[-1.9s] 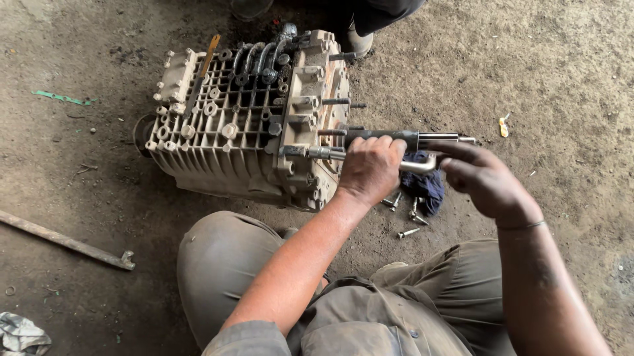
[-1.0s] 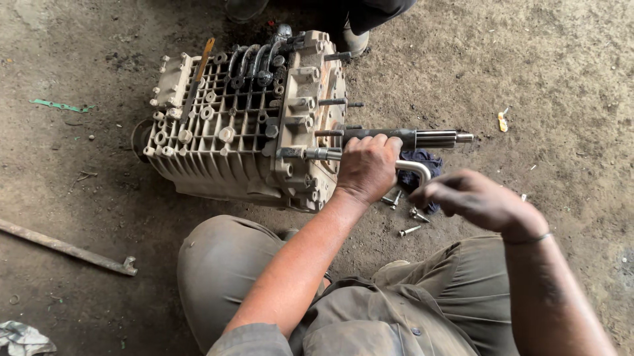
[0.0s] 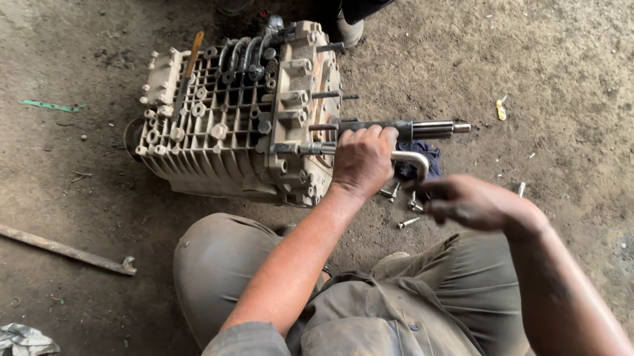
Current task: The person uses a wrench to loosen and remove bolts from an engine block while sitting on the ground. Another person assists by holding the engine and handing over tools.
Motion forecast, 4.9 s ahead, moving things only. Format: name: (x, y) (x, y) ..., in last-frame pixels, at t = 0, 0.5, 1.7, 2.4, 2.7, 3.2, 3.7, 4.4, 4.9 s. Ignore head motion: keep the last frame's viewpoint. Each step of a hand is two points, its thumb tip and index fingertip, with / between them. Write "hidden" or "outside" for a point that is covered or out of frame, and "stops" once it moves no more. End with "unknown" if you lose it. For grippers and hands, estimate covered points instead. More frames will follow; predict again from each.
L-shaped steel socket wrench: (371, 153) (371, 151) (394, 156) (378, 164) (381, 160) (380, 182) (367, 183) (424, 149) (395, 178)
long dark hex bolt: (292, 148) (294, 146) (294, 147) (294, 147) hidden hidden hidden (290, 145) (305, 181)
left hand: (387, 137)/(387, 141) (387, 138)/(386, 137) (437, 145)/(422, 146) (346, 161)/(358, 149) (306, 159)/(307, 149) (297, 155)/(295, 144) (300, 156)/(298, 145) (291, 150)/(296, 131) (306, 192)/(300, 173)
right hand: (428, 203)/(407, 181) (427, 174)/(406, 148) (442, 182)/(432, 171) (421, 186)/(414, 162) (406, 169)/(409, 166) (407, 185)/(405, 184) (391, 186)/(392, 189) (448, 176)/(433, 178) (386, 190)/(385, 195)

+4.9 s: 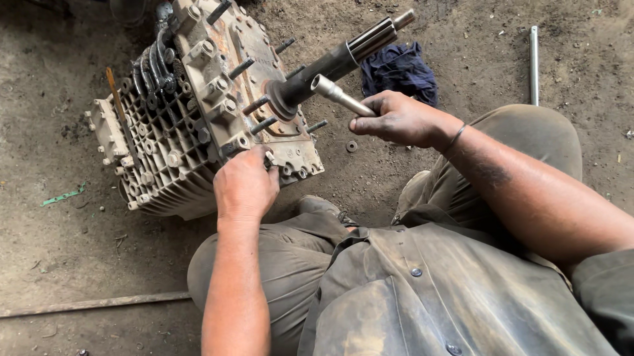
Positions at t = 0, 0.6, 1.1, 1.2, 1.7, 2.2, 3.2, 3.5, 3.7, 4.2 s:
L-shaped steel socket wrench: (359, 107) (353, 116) (350, 117) (351, 118) (351, 123) (353, 124) (388, 54) (384, 66) (384, 64) (387, 70)
long dark hex bolt: (269, 159) (267, 157) (270, 158) (270, 158) (269, 157) (270, 154) (359, 179) (379, 184) (376, 174) (397, 137)
left hand: (277, 169)/(263, 153) (279, 169)/(259, 158) (282, 168)/(261, 152) (284, 172)/(268, 149) (280, 166)/(264, 152) (281, 164)/(261, 151) (362, 192)/(348, 190) (385, 196)/(378, 192) (385, 177)/(374, 187) (400, 149)/(385, 147)
right hand: (352, 126)/(358, 130) (350, 134)/(356, 132) (349, 136)/(355, 133) (350, 136)/(354, 135) (351, 140)/(352, 137) (351, 140)/(352, 136) (384, 80)/(387, 84) (381, 88)/(385, 89) (382, 87)/(388, 90) (385, 93)/(391, 95)

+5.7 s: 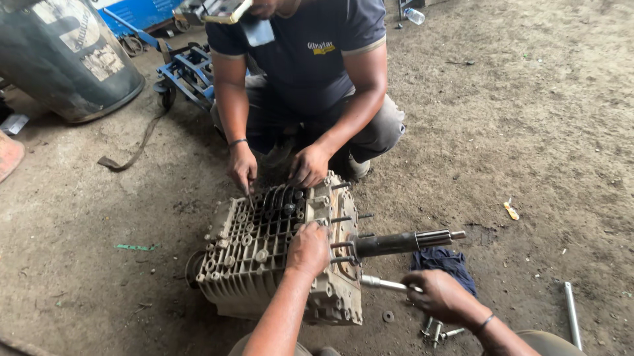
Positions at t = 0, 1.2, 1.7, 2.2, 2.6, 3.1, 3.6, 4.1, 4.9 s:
L-shaped steel socket wrench: (398, 287) (387, 221) (385, 218) (379, 225) (381, 213) (377, 212) (377, 215) stops
left hand: (321, 241)/(326, 235) (369, 228)/(367, 213) (367, 218)/(371, 212) (382, 217)/(380, 226) (372, 212)/(373, 213) (371, 215)/(371, 213) (371, 214)/(372, 216) (369, 213)/(372, 214) (375, 211)/(375, 217)
right hand: (408, 294)/(404, 283) (374, 225)/(378, 230) (417, 201)/(433, 198) (407, 226)/(408, 216) (419, 233)/(411, 234) (419, 201)/(409, 191) (401, 241)/(403, 235) (422, 233)/(412, 220) (399, 234)/(396, 229)

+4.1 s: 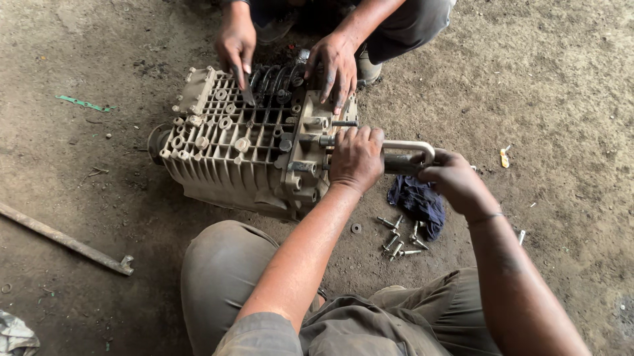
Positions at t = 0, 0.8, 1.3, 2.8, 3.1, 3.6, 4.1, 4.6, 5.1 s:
right hand: (422, 173)/(414, 158) (403, 168)/(401, 162) (443, 146)/(415, 156) (446, 110)/(423, 129) (414, 180)/(416, 183) (443, 160)/(423, 155) (437, 143)/(423, 127) (419, 175)/(418, 181) (430, 180)/(419, 175)

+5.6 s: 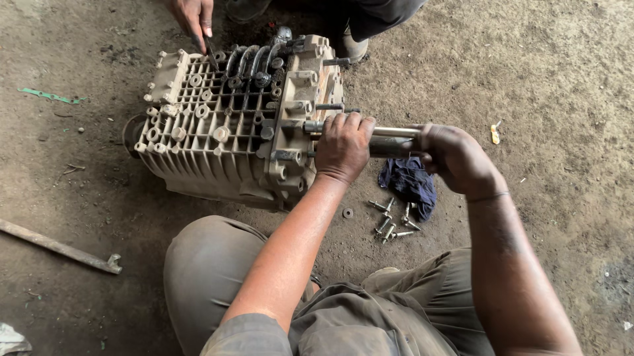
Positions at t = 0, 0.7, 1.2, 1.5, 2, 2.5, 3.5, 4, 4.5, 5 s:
L-shaped steel socket wrench: (369, 131) (369, 135) (367, 134) (373, 125) (373, 128) (371, 127) (369, 132) (372, 124) (384, 118) (374, 114)
left hand: (363, 126)/(367, 118) (366, 125)/(367, 120) (363, 121)/(365, 117) (364, 121)/(365, 116) (365, 122)/(367, 116) (365, 122)/(366, 117) (363, 120)/(364, 117) (363, 120)/(366, 113) (380, 113)/(386, 115) (363, 108)/(368, 108)
right hand: (423, 132)/(414, 135) (418, 117)/(416, 133) (411, 163)/(415, 171) (439, 128)/(422, 107) (449, 110)/(431, 120) (412, 154)/(414, 148) (414, 163)/(407, 159) (417, 122)/(415, 112) (427, 129)/(429, 122) (410, 100)/(407, 98)

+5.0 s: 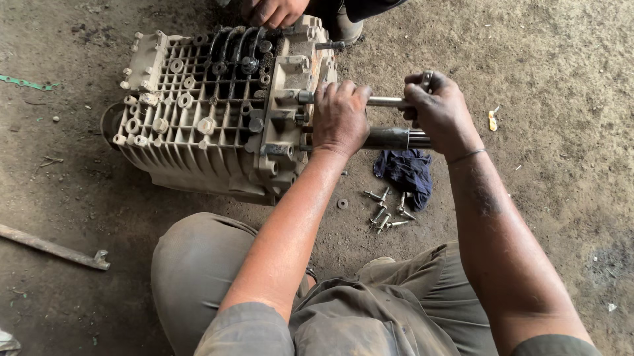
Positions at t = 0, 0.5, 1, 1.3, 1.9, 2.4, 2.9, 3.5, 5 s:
left hand: (358, 95)/(363, 94) (345, 92)/(355, 90) (359, 94)/(364, 89) (365, 94)/(368, 92) (362, 93)/(362, 99) (357, 92)/(360, 86) (359, 95)/(361, 94) (356, 91)/(357, 99) (350, 95)/(355, 87)
right hand: (408, 86)/(404, 84) (409, 107)/(412, 79) (411, 98)/(404, 81) (411, 91)/(420, 66) (413, 102)/(415, 82) (405, 80)/(410, 83) (436, 67)/(416, 84) (413, 117)/(420, 94) (419, 92)/(404, 83)

